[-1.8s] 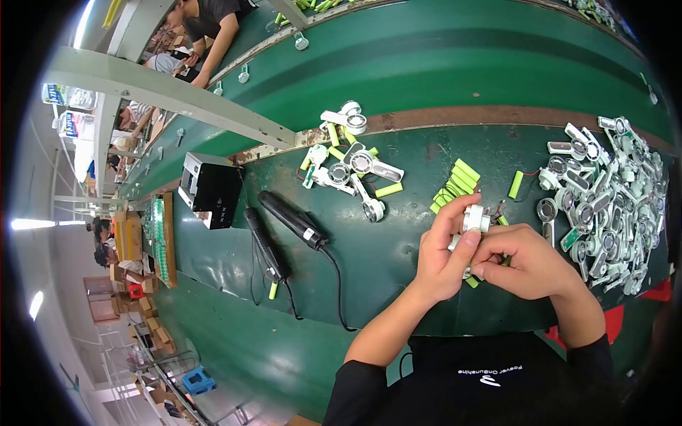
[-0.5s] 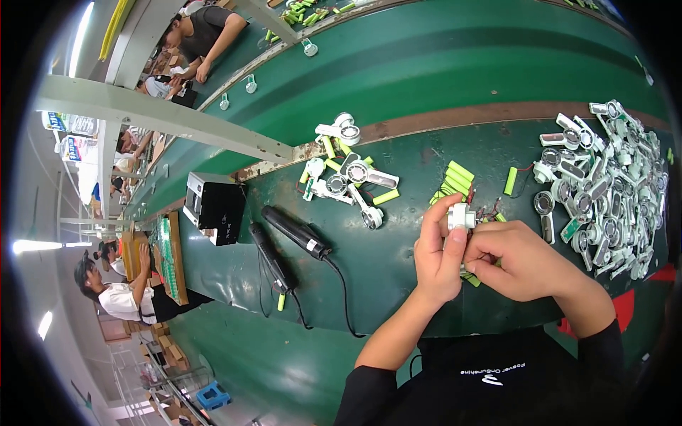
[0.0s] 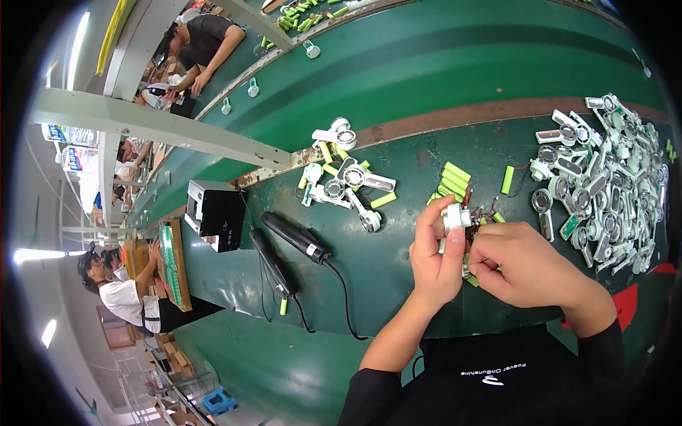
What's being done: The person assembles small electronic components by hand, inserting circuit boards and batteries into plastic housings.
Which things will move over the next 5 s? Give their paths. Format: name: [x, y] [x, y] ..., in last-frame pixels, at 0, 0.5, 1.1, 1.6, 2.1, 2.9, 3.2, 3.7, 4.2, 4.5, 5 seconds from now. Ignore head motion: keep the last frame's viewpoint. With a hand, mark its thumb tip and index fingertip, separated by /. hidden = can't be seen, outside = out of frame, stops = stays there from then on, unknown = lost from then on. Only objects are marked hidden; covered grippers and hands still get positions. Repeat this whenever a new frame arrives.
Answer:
white mini fan housing: [457, 229] [460, 233] [413, 159] stops
white mini fan housing: [442, 246] [446, 249] [314, 193] [420, 237] [424, 210] [495, 228] [522, 235] [528, 242] hidden hidden hidden
white mini fan housing: [543, 211] [543, 211] [544, 218] [525, 225] [523, 232] [523, 232] [523, 232] [523, 232] [528, 237] [522, 221] [522, 240]
lime green wired battery: [471, 280] [471, 280] [416, 186] stops
lime green wired battery: [507, 179] [507, 179] [507, 179] [507, 179] [507, 179] [545, 219] [556, 249] [564, 253] [570, 256] [574, 257] [567, 261]
left hand: [458, 229]/[445, 198] [461, 233]/[449, 199] [324, 177]/[288, 170] [428, 215]/[412, 198] [453, 199]/[442, 181] [547, 205]/[542, 197] [553, 240]/[550, 239] [555, 251]/[556, 233] [523, 239]/[532, 226] [535, 226]/[537, 211] [534, 245]/[542, 223]
right hand: [481, 270]/[486, 267] [479, 271]/[483, 269] [539, 195]/[545, 184] [538, 240]/[541, 224] [540, 194]/[537, 182] [550, 191]/[551, 193] [557, 230]/[554, 215] [563, 228]/[563, 224] [555, 259]/[556, 259] [560, 249]/[561, 248] [548, 247]/[556, 247]

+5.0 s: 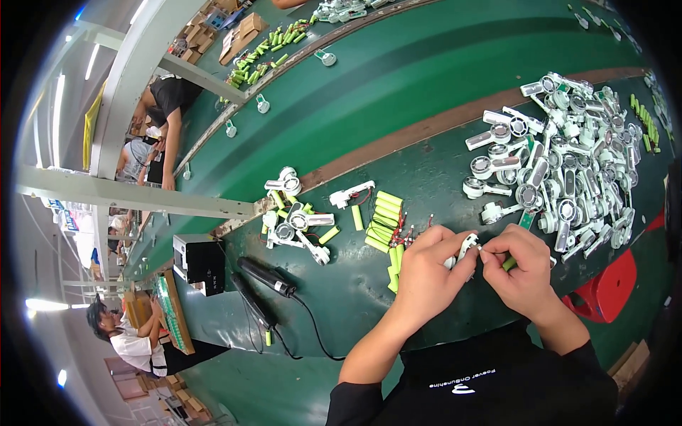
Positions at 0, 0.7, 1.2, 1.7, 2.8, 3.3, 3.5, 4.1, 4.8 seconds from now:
white mini fan housing: [465, 249] [466, 252] [464, 250] [460, 249] [456, 252] [449, 239] [452, 235] [445, 241] [443, 239]
lime green wired battery: [509, 263] [506, 258] hidden hidden [474, 272] [441, 250] [434, 245] hidden hidden
left hand: [473, 254]/[477, 231] [473, 258]/[475, 244] [470, 255]/[470, 242] [466, 255]/[467, 239] [447, 260]/[454, 248] [432, 253]/[430, 242] [431, 257]/[420, 242] [449, 265]/[441, 263] [446, 265]/[440, 261]
right hand: [486, 253]/[493, 252] [486, 255]/[489, 251] [482, 248]/[483, 247] [477, 243]/[476, 242] [474, 268]/[469, 249] [449, 282]/[453, 276] [448, 279]/[453, 273] [444, 281]/[450, 274] [443, 284]/[447, 267]

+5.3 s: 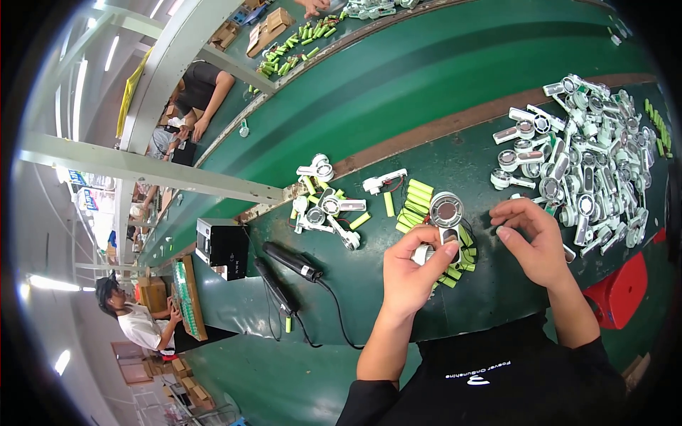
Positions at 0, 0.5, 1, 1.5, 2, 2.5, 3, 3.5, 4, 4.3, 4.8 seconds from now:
white mini fan housing: [423, 255] [400, 267] [332, 239] [363, 234] [394, 228] [423, 242] [430, 244] [429, 249] [426, 250] [429, 248] [325, 209]
white mini fan housing: [448, 223] [408, 208] [339, 180] stops
lime green wired battery: hidden hidden hidden [448, 239] [476, 208] [474, 241] [452, 245] [443, 267] [410, 252] [392, 244] [363, 231]
left hand: [454, 247]/[451, 240] [410, 225]/[412, 221] [354, 217]/[338, 211] [392, 188]/[387, 173] [401, 195]/[392, 196] [401, 208]/[417, 210] [387, 213]/[426, 210] [385, 219]/[422, 217] [387, 225]/[417, 220] [395, 225]/[420, 219] [336, 197]/[311, 191]
right hand: [502, 233]/[500, 213] [500, 234]/[497, 225] [491, 236]/[492, 226] [445, 223]/[453, 219] [482, 168]/[484, 177] [467, 226]/[455, 223] [448, 256]/[447, 249] [439, 274]/[438, 270] [437, 273]/[437, 268] [439, 272]/[438, 268] [505, 190]/[496, 169]

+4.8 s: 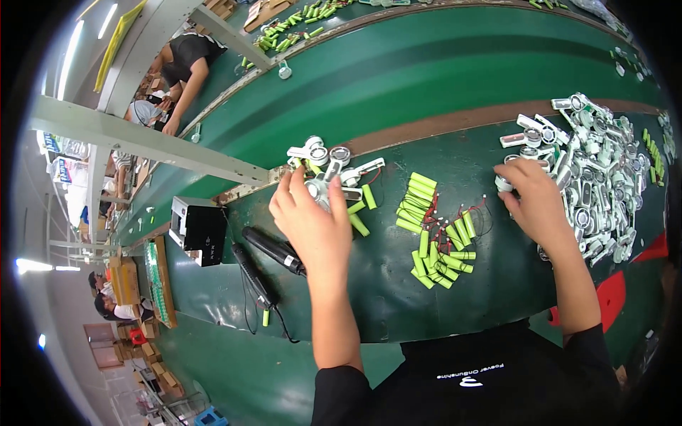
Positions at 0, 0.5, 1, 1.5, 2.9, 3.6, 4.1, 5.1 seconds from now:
white mini fan housing: [318, 194] [332, 211] [332, 211] [332, 211] [332, 211] [332, 211] [332, 211] hidden
white mini fan housing: [506, 184] [456, 225] [403, 210] [406, 212] [423, 233] [430, 242] [435, 240] [381, 198]
lime green wired battery: hidden hidden hidden [486, 223] [459, 267] [464, 268] [432, 254] [370, 227]
left hand: [335, 182]/[307, 172] [463, 242]/[452, 198] [396, 211]/[405, 190] [392, 211]/[409, 190] [415, 225]/[425, 207] [425, 246]/[418, 217] [430, 235]/[432, 215] [478, 230]/[470, 197]
right hand: [509, 193]/[503, 171] [476, 226]/[470, 196] [486, 209]/[488, 201] [500, 215]/[504, 208] [439, 266]/[429, 249] [444, 275]/[443, 265] [448, 274]/[450, 268] [485, 268]/[491, 234]

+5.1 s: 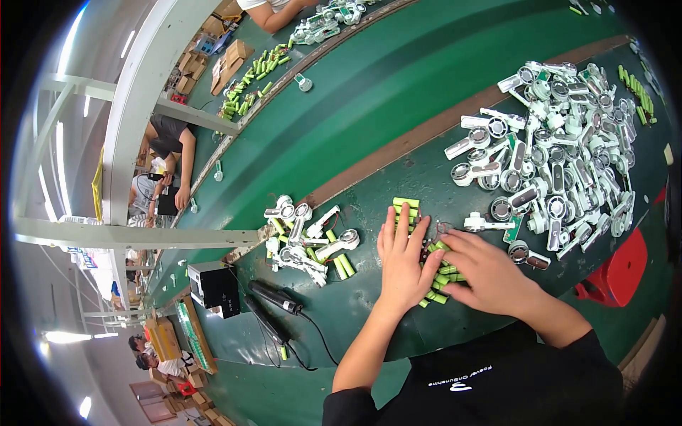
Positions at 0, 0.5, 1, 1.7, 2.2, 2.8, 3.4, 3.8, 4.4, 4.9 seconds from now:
white mini fan housing: [486, 224] [490, 224] [446, 208] [451, 207] [427, 201] [437, 263] [417, 265] [412, 263] [418, 275] [413, 275]
lime green wired battery: hidden hidden hidden [490, 256] [501, 255] [484, 243] [472, 278] stops
left hand: [443, 249]/[428, 219] [407, 254]/[404, 236] [398, 290]/[388, 276] [450, 226]/[450, 204] [433, 215]/[433, 187] [448, 269]/[437, 243] [399, 246]/[434, 227] [408, 255]/[417, 230] [439, 267]/[436, 265] [383, 240]/[407, 244]
right hand: [452, 287]/[450, 254] [487, 236]/[493, 218] [456, 241]/[457, 224] [487, 240]/[477, 235] [496, 238]/[494, 236] [466, 246]/[467, 242] [449, 278]/[449, 271] [454, 266]/[458, 267] [449, 269]/[451, 267] [448, 289]/[447, 286]

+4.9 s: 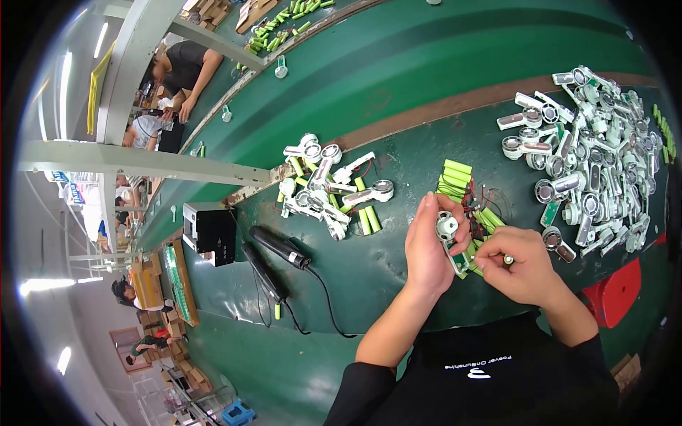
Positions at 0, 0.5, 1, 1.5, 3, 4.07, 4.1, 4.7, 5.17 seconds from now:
white mini fan housing: [452, 240] [459, 242] [454, 239] [343, 199] [355, 232] stops
white mini fan housing: [555, 187] [555, 187] [555, 187] [553, 186] [458, 212] [451, 244] [451, 244] [447, 240] [445, 238]
lime green wired battery: [508, 259] [497, 265] hidden hidden [365, 255] stops
left hand: [427, 195]/[452, 205] [440, 201]/[460, 208] [428, 213]/[440, 214] [364, 190]/[341, 178] [447, 208]/[472, 205] [452, 219]/[475, 201] [452, 219]/[475, 201] [440, 213]/[470, 207] [437, 205]/[470, 208]
right hand: [485, 261]/[487, 257] [478, 271]/[478, 267] [469, 272]/[472, 267] [551, 204]/[551, 174] [482, 238]/[474, 228] [463, 249]/[453, 239] stops

